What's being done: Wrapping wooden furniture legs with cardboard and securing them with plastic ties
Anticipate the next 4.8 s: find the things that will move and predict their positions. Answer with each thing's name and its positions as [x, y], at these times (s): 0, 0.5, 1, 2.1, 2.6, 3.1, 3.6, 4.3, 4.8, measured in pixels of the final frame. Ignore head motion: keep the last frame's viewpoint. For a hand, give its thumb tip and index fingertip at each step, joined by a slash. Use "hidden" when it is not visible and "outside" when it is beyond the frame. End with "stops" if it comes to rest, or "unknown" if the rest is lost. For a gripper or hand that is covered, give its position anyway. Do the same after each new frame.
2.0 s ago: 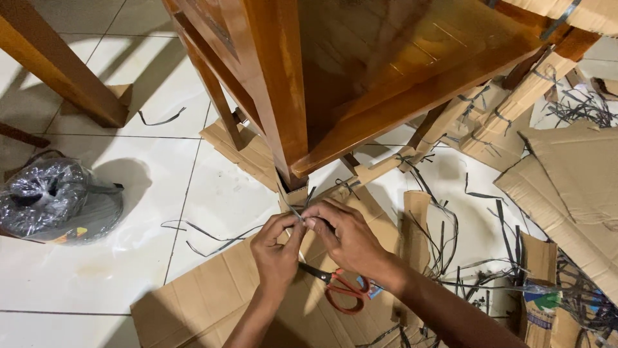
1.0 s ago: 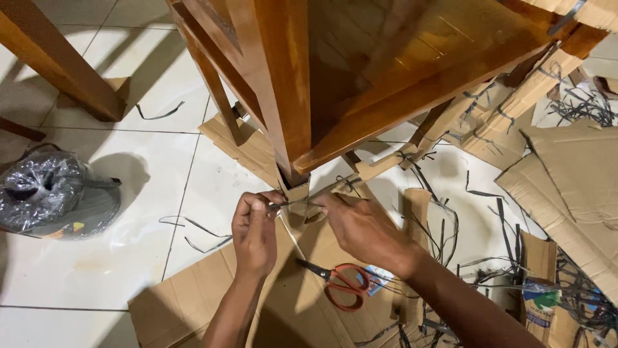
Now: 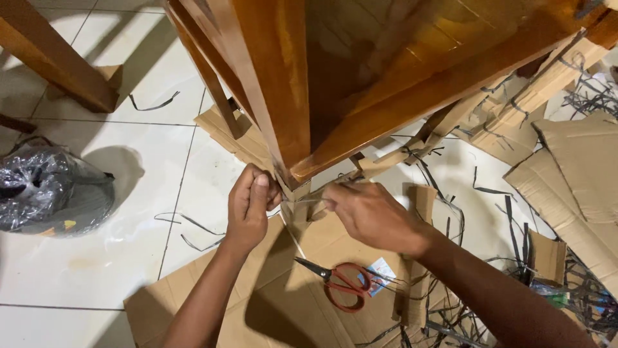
black plastic tie: [303, 201] [301, 199] [303, 202] [293, 207] [295, 209] [294, 211] [294, 206] stops
left hand: [259, 175]/[266, 192] [246, 202]/[258, 214] [249, 202]/[257, 207] [292, 211]/[284, 199] [291, 211]/[280, 200] [292, 211]/[275, 198] [289, 213]/[265, 202] [291, 215]/[291, 213] [275, 197]/[279, 199]
right hand: [339, 207]/[328, 206] [326, 194]/[322, 202] [328, 216]/[311, 203] [310, 228]/[309, 226] [308, 219]/[298, 220] [313, 209]/[301, 207] [305, 212]/[298, 210] [304, 212]/[299, 210] [317, 206]/[315, 205]

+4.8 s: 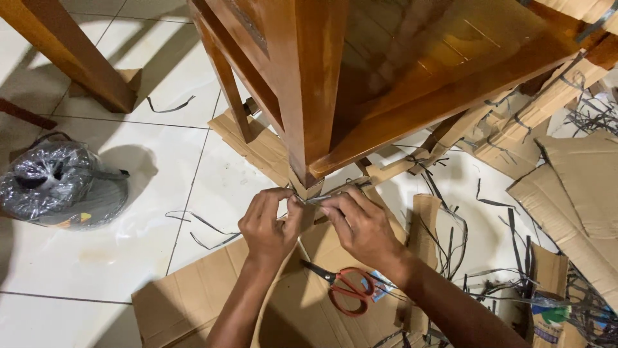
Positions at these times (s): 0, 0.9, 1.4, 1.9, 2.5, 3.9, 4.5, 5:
black plastic tie: hidden hidden [402, 281] [394, 279] [354, 270] [267, 189] [274, 225] [299, 244]
left hand: [289, 195]/[293, 197] [301, 195]/[298, 201] [291, 209]/[294, 206] [336, 253]/[336, 249] [338, 262]/[346, 259] [312, 223]/[298, 181] [281, 201]/[289, 189] [301, 233]/[309, 232]
right hand: [328, 206]/[326, 205] [336, 219]/[334, 227] [375, 231]/[377, 238] [407, 283]/[406, 276] [364, 280]/[359, 275] [322, 207]/[325, 211] [324, 208]/[320, 209] [320, 240]/[320, 236]

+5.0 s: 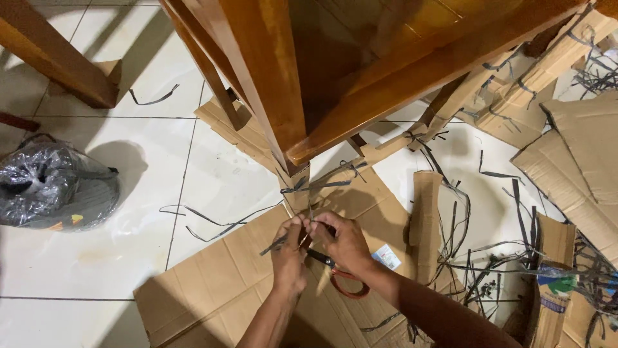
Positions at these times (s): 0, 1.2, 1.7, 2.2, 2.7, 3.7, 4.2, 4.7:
black plastic tie: [292, 235] [301, 224] [294, 225] [291, 206] [293, 210] [296, 206] stops
left hand: [294, 223]/[302, 221] [300, 236]/[299, 223] [288, 233]/[292, 233] [284, 216]/[294, 214] [292, 224]/[295, 210] [259, 181]/[268, 194] [271, 173]/[278, 189] [267, 174]/[275, 189]
right hand: [315, 228]/[314, 225] [309, 219]/[305, 211] [305, 219]/[300, 211] [305, 219]/[300, 215] [304, 219]/[300, 217] [314, 215]/[315, 211] [317, 220]/[307, 205] [325, 226]/[314, 223]

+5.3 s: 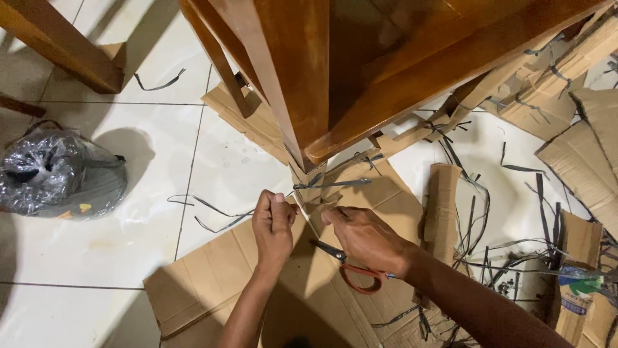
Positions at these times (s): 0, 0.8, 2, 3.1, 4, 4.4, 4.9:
black plastic tie: [309, 205] [311, 202] [313, 204] [295, 209] [303, 205] [300, 204] [299, 201]
left hand: [275, 194]/[283, 210] [290, 197]/[288, 207] [306, 205]/[300, 204] [283, 205]/[295, 210] [296, 205]/[299, 212] stops
right hand: [338, 225]/[329, 221] [344, 219]/[337, 217] [330, 212]/[328, 202] [305, 210]/[299, 207] [307, 210]/[310, 208] [307, 208]/[304, 208] [307, 209]/[304, 209]

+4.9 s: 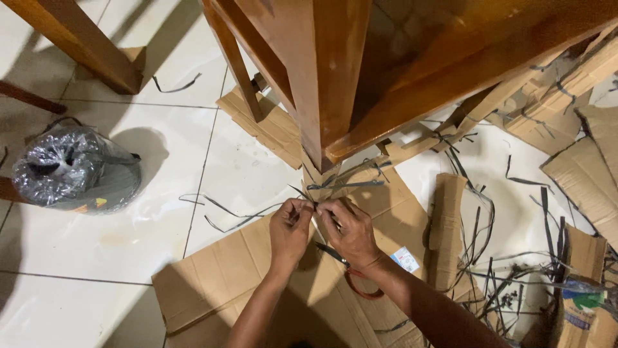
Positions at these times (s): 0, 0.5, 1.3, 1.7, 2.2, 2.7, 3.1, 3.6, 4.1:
black plastic tie: [313, 202] [312, 203] [310, 200] [313, 205] [313, 206] [317, 210] stops
left hand: [307, 206]/[312, 211] [308, 207]/[315, 211] [307, 205]/[309, 211] [311, 217]/[313, 207] [312, 214]/[313, 211] [305, 211]/[308, 212] [302, 199]/[305, 200] [308, 205]/[309, 206] [311, 204]/[309, 207]
right hand: [321, 209]/[318, 210] [320, 209]/[316, 209] [319, 211]/[311, 208] [322, 212]/[313, 209] [320, 215]/[316, 210] [329, 213]/[324, 210] [336, 211]/[333, 207] [333, 221]/[338, 223] [334, 227]/[341, 236]

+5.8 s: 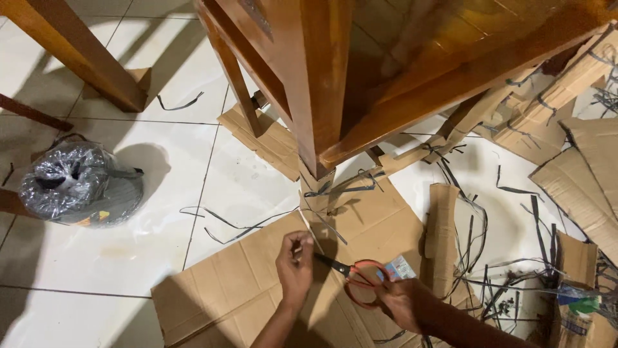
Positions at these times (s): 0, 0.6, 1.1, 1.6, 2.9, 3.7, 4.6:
red-handled scissors: [354, 276] [354, 276] [354, 276] [354, 276] [415, 228] [415, 239] [415, 239]
folded cardboard strip: [440, 240] [440, 240] [440, 240] [451, 238] [473, 204] stops
left hand: [311, 239]/[310, 237] [317, 220]/[316, 221] [320, 261]/[319, 266] [328, 301]/[326, 296] [311, 202]/[322, 188] [324, 215]/[314, 193] [312, 208]/[318, 198]
right hand: [381, 302]/[377, 292] [420, 313]/[422, 308] [427, 274]/[448, 258] [441, 263]/[465, 243] [397, 246]/[394, 231] [315, 231]/[320, 230] [411, 284]/[400, 259]

